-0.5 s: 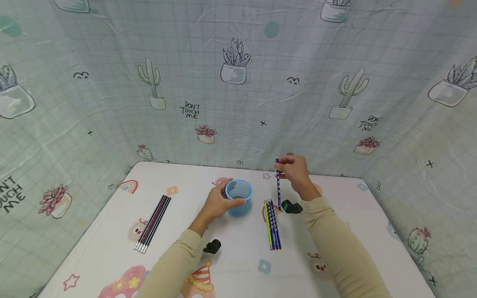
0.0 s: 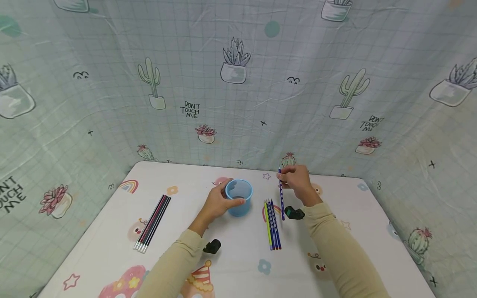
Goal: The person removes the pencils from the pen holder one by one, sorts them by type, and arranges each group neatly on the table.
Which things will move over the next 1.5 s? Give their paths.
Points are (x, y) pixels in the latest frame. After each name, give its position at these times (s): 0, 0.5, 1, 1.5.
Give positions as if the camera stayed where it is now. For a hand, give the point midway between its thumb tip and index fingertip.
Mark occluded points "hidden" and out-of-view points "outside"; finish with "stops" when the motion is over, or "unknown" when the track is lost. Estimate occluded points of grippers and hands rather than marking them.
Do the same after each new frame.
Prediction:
blue patterned pencil: (282, 195) (282, 207) (282, 218) (280, 223)
right hand: (277, 174) (277, 186) (277, 197) (274, 205)

